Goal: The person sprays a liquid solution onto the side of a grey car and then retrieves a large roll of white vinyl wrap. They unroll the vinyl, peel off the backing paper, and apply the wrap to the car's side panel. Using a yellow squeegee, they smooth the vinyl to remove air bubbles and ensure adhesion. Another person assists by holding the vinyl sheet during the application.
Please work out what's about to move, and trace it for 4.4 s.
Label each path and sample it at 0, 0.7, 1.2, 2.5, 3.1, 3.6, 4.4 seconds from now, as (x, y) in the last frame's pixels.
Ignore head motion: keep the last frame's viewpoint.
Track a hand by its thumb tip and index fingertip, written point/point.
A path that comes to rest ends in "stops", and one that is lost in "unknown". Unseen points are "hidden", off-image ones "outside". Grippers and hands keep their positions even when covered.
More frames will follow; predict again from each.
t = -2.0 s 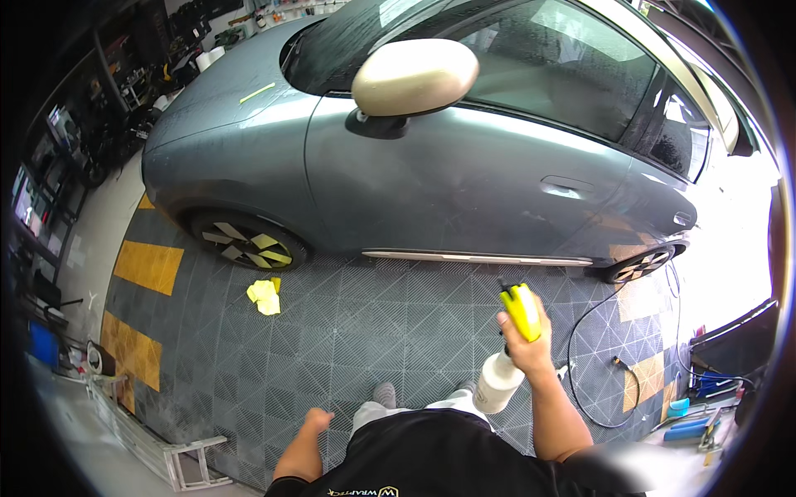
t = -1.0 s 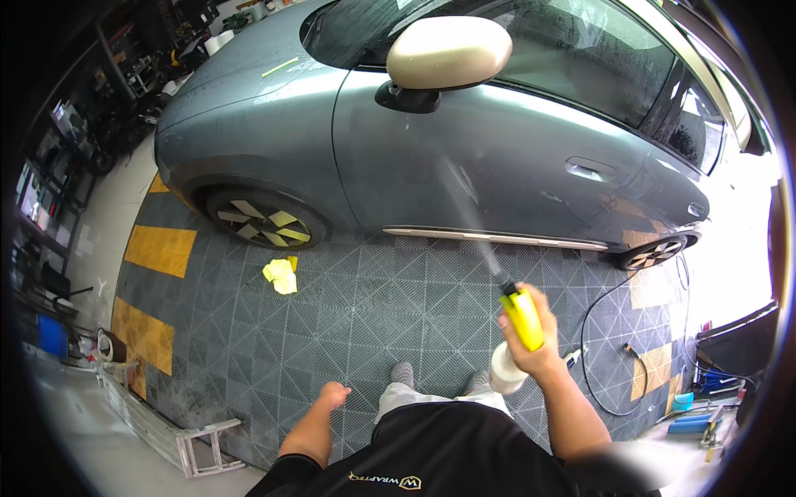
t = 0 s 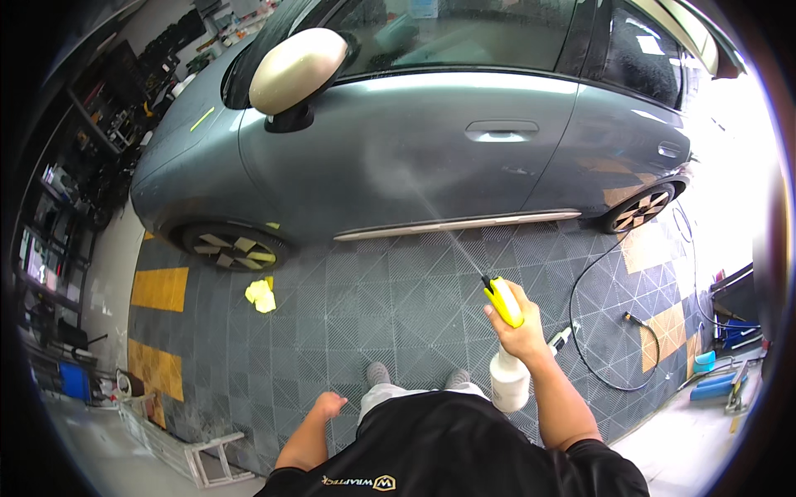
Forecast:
white spray bottle with yellow trigger: (507, 358) (568, 344) (546, 335) (411, 385) (499, 377) (453, 377) (555, 366)
left hand: (346, 402)/(340, 402) (361, 372)/(356, 372) (499, 384)/(488, 333) (310, 429)/(303, 427) (351, 390)/(343, 383) (354, 395)/(346, 390) (363, 379)/(354, 377)
right hand: (488, 308)/(501, 281) (577, 284)/(595, 263) (550, 294)/(557, 275) (394, 345)/(404, 345) (502, 331)/(510, 330) (428, 359)/(437, 352) (560, 320)/(567, 318)

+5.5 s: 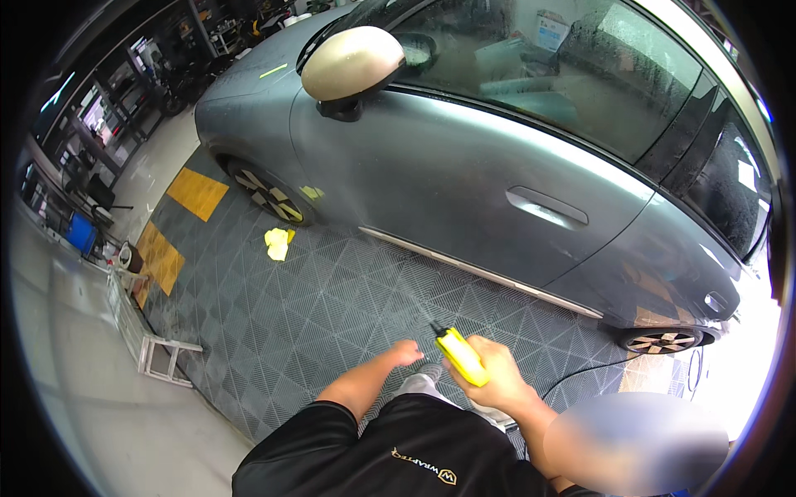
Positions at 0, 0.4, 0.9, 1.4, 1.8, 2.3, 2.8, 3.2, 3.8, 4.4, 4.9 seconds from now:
white spray bottle with yellow trigger: (473, 370) (563, 387) (616, 403) (605, 422) (587, 437) (615, 413) (590, 412) (586, 355) (521, 305) (438, 287) (444, 310)
grey car front door: (473, 168) (473, 168) (473, 168) (488, 164) (486, 159) (408, 177) (419, 313) (324, 312) (247, 290) stops
large white vinyl wrap sheet: hidden hidden hidden hidden hidden (520, 113) (520, 113) (520, 113) (520, 113) (510, 120) (496, 118)
left hand: (424, 356)/(415, 352) (427, 368)/(416, 367) (526, 246)/(524, 245) (523, 184)/(524, 191) (525, 190)/(526, 189) (444, 255)/(450, 261) outside unknown
right hand: (449, 366)/(464, 357) (540, 379)/(551, 371) (610, 390)/(615, 386) (602, 406)/(609, 405) (581, 429)/(587, 424) (603, 418)/(606, 413) (578, 414)/(579, 407) (571, 368)/(571, 358) (489, 339)/(479, 325) (566, 103)/(571, 112) (558, 99)/(555, 101)

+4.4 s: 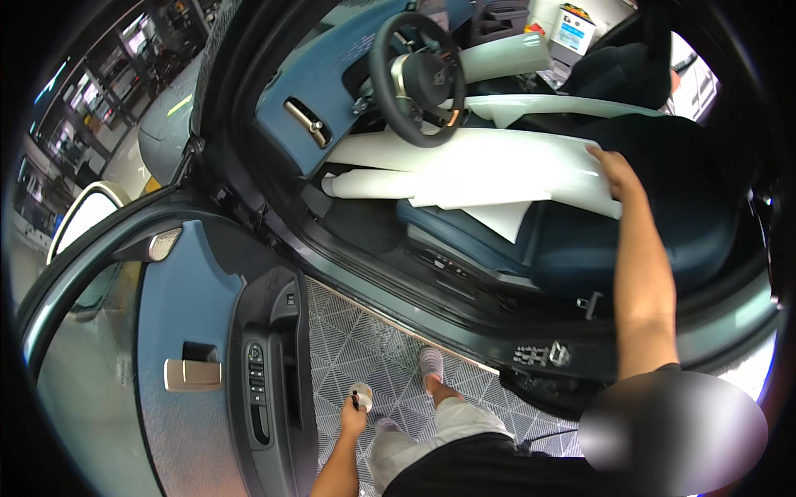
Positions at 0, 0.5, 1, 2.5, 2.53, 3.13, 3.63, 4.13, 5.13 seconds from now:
white spray bottle with yellow trigger: (359, 398) (390, 384) (394, 383) hidden hidden (384, 440) stops
grey car front door: (187, 373) (187, 373) (187, 373) (187, 373) (187, 373) (189, 397) (332, 393) (437, 418) (437, 418)
large white vinyl wrap sheet: (491, 162) (470, 155) (482, 147) outside outside outside outside outside hidden
left hand: (363, 406)/(357, 399) (388, 401)/(386, 398) (392, 393)/(386, 389) outside outside unknown
right hand: (586, 151)/(591, 160) (574, 143)/(568, 143) (591, 101)/(587, 98) unknown

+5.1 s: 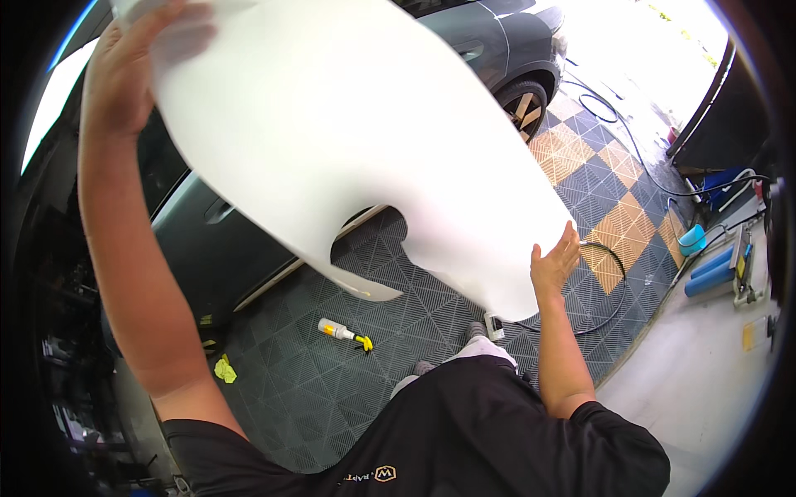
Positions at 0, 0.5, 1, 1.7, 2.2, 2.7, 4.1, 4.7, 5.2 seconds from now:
large white vinyl wrap sheet: (367, 149) (324, 246) (254, 430) outside (372, 394) (447, 362) (355, 325) (447, 318) (578, 326)
left hand: (170, 10)/(182, 2) (97, 248)/(101, 242) (170, 476)/(166, 460) unknown
right hand: (539, 242)/(570, 217) (501, 179)/(505, 171) (269, 387)/(242, 339) unknown

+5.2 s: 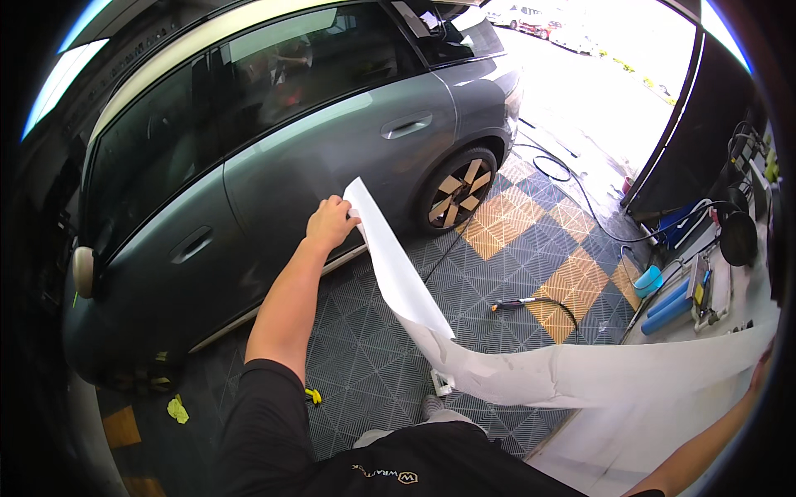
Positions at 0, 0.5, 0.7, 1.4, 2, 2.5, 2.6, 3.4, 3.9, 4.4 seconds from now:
large white vinyl wrap sheet: (510, 373) (530, 352) (543, 338) (461, 272) (330, 296) (217, 312) (207, 317) (339, 176) (372, 121) (364, 145)
left hand: (357, 220)/(347, 210) (465, 147)/(465, 131) (477, 190)/(479, 174) (391, 246)/(400, 235) (122, 237)/(129, 223) (70, 285)/(68, 272) (67, 268)/(63, 247) (119, 113)/(117, 108) (173, 165)/(175, 162) (218, 213)/(210, 212)

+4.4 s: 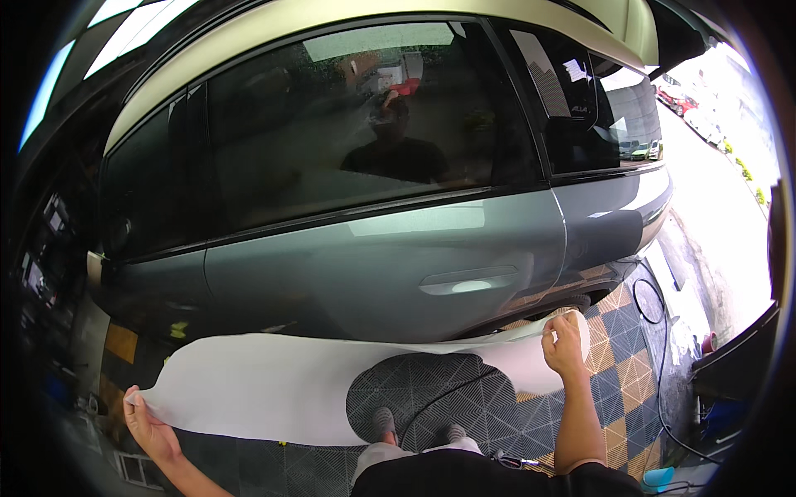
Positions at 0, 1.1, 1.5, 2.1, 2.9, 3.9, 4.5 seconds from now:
large white vinyl wrap sheet: (323, 379) outside outside outside outside hidden hidden
left hand: (134, 396)/(132, 383) (231, 481)/(230, 469) outside/(256, 496) outside unknown
right hand: (549, 333)/(551, 332) outside outside outside (159, 484)/(158, 482) unknown

